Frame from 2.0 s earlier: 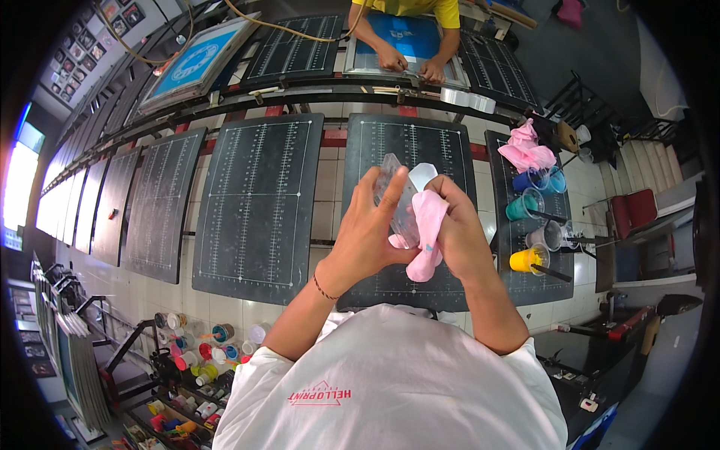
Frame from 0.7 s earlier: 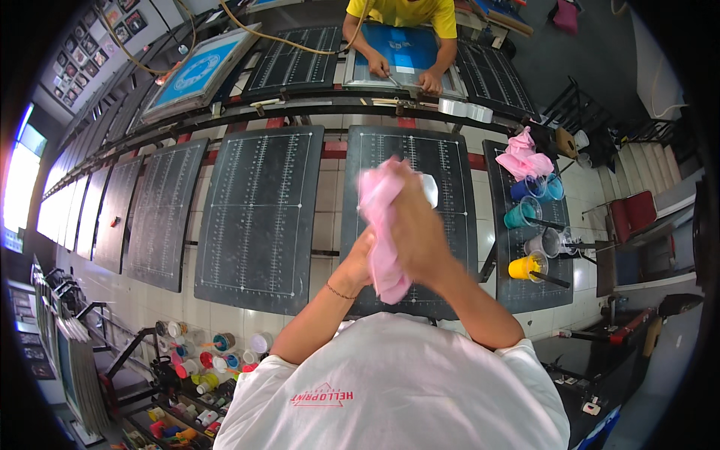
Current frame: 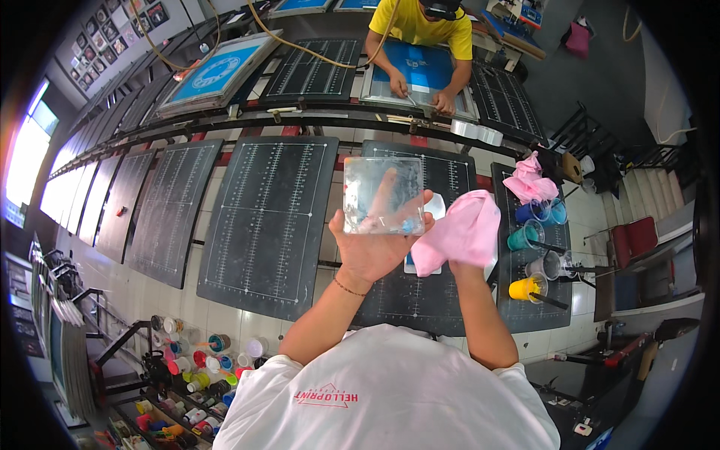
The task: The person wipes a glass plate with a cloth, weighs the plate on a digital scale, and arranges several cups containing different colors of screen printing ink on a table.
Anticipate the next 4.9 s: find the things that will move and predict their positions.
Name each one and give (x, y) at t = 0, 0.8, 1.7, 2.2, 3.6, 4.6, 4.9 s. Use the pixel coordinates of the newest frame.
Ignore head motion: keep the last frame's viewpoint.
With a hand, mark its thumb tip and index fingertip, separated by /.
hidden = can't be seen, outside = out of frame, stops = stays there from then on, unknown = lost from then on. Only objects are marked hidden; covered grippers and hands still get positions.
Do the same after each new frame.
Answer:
clear square plate: (382, 196) (409, 210) (406, 247) (385, 243) (343, 253) (418, 248) (418, 248)
pink wiping cloth: (459, 232) (438, 233) (426, 251) (429, 265) (403, 236) (443, 288) (443, 288)
left hand: (328, 217)/(386, 171) (386, 201)/(398, 205) (388, 240)/(392, 243) (357, 246)/(367, 249) (321, 263)/(327, 260) (402, 249)/(393, 244) (403, 253)/(394, 244)
right hand: (443, 224)/(445, 208) (441, 204)/(435, 195) (437, 218)/(426, 226) (456, 247)/(445, 241) (407, 254)/(404, 244) (443, 267)/(446, 250) (431, 262)/(435, 249)

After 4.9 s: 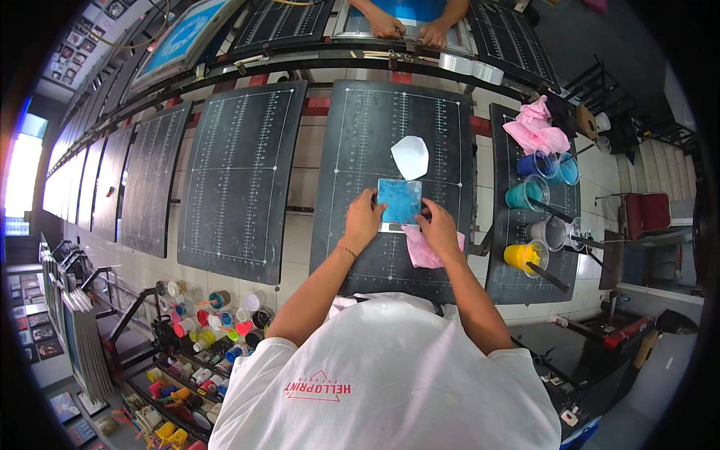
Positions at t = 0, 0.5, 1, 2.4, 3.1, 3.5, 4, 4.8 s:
pink wiping cloth: (429, 249) (439, 247) (427, 256) (429, 244) (431, 262) (523, 315) (577, 292) (602, 192)
white paper piece: (409, 157) (410, 156) (408, 157) (460, 264) (499, 352) (560, 351) (591, 355) (639, 265)
left hand: (384, 205)/(375, 195) (421, 249)/(420, 233) (412, 263)/(412, 260) (422, 261)/(432, 234) (430, 267)/(431, 256) (523, 321)/(528, 311) (581, 295)/(577, 292) (607, 193)/(604, 190)
right hand: (416, 217)/(422, 202) (421, 162)/(433, 153) (427, 236)/(441, 225) (459, 279)/(454, 279) (488, 358)/(482, 355) (547, 355)/(542, 354) (577, 360)/(573, 357) (629, 274)/(627, 275)

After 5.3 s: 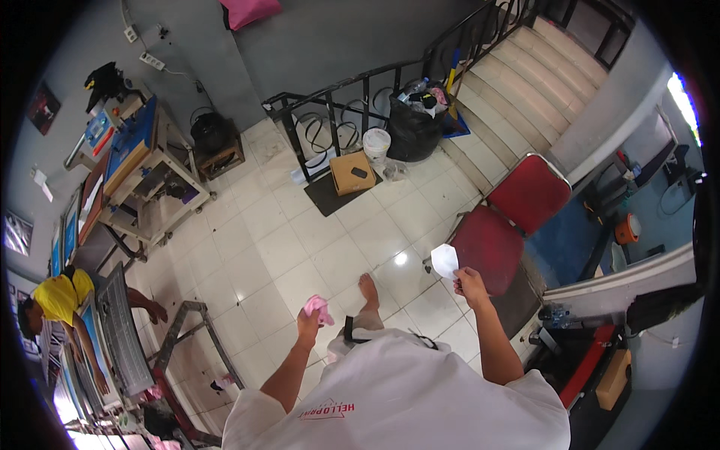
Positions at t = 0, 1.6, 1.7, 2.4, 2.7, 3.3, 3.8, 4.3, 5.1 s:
pink wiping cloth: (318, 309) (368, 116) (365, 118) (257, 279) (269, 402) outside outside outside hidden
white paper piece: (444, 261) (421, 91) (421, 91) (421, 91) hidden hidden hidden hidden hidden
left hand: (317, 309)/(317, 304) (360, 125)/(356, 127) (353, 128)/(350, 131) (290, 359)/(271, 300) (285, 426)/(260, 389) outside outside unknown
right hand: (456, 271)/(455, 275) (359, 133)/(354, 136) (357, 134)/(350, 137) (247, 271)/(245, 279) (274, 392)/(267, 387) outside outside outside outside

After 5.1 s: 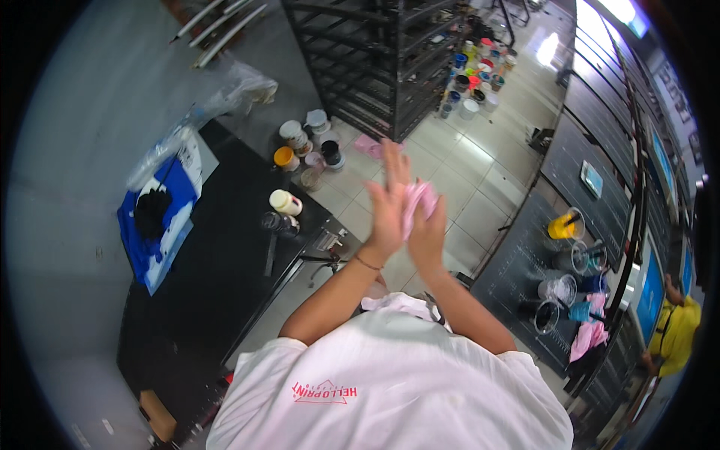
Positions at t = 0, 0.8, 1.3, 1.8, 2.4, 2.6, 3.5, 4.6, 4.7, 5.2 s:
pink wiping cloth: (419, 205) (427, 155) (492, 128) (566, 169) (572, 175) stops
small cream bottle: (286, 202) (286, 202) (286, 202) (286, 202) (286, 202) (286, 202) (351, 148) (331, 143) stops
black bottle: (280, 223) (280, 223) (280, 223) (280, 223) (280, 223) (280, 223) (287, 225) (328, 150) stops
left hand: (361, 183)/(390, 142) (405, 136)/(418, 130) (492, 128)/(492, 120) (560, 164)/(555, 171) (567, 161)/(566, 166) (545, 183)/(541, 185) (289, 220)/(284, 239) (332, 150)/(322, 153) stops
right hand: (417, 199)/(421, 199) (431, 146)/(421, 151) (502, 120)/(485, 128) (574, 174)/(562, 176) (524, 210)/(514, 215) (442, 220)/(433, 224) (361, 155)/(349, 148) (345, 146)/(343, 135) (345, 146)/(342, 135) (333, 147)/(330, 142)

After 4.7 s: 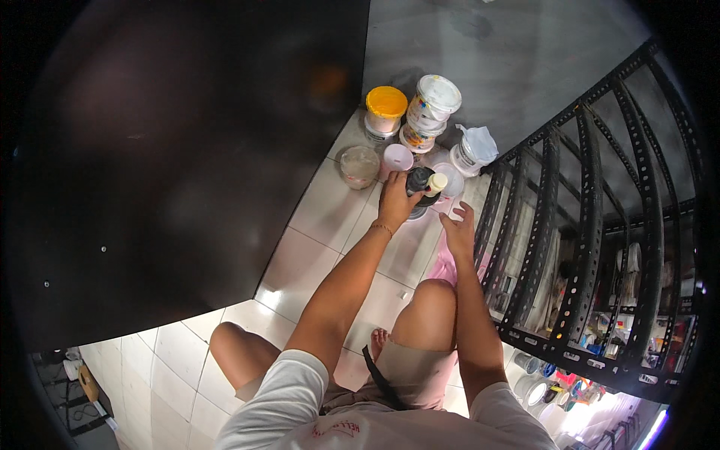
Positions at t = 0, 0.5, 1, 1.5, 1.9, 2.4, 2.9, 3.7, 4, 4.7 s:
left hand: (422, 192)/(410, 171) (426, 192)/(415, 176) (421, 197)/(411, 179) (409, 208)/(391, 176) (260, 331)/(258, 330) outside/(121, 430) unknown
right hand: (439, 216)/(461, 204) (431, 191)/(441, 181) (427, 193)/(439, 180) (447, 198)/(465, 194) (183, 233)/(171, 201) unknown

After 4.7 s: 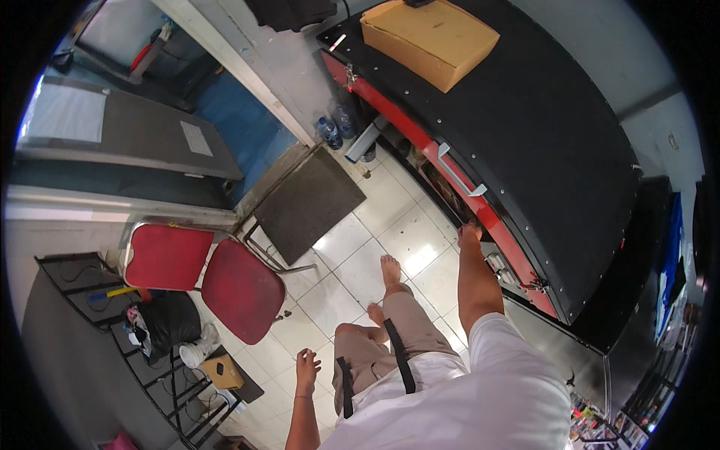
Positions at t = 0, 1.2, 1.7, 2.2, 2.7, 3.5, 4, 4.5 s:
clear square plate: outside outside outside outside outside outside outside (610, 422)
blue-topped digital scale: outside outside outside outside outside outside outside (608, 423)
left hand: (309, 348)/(308, 347) (484, 321)/(476, 312) (553, 425)/(549, 421) (573, 449)/(569, 445) outside/(573, 447) outside outside outside
right hand: (470, 218)/(467, 221) (417, 432)/(412, 431) outside outside outside outside outside (610, 412)/(609, 411)

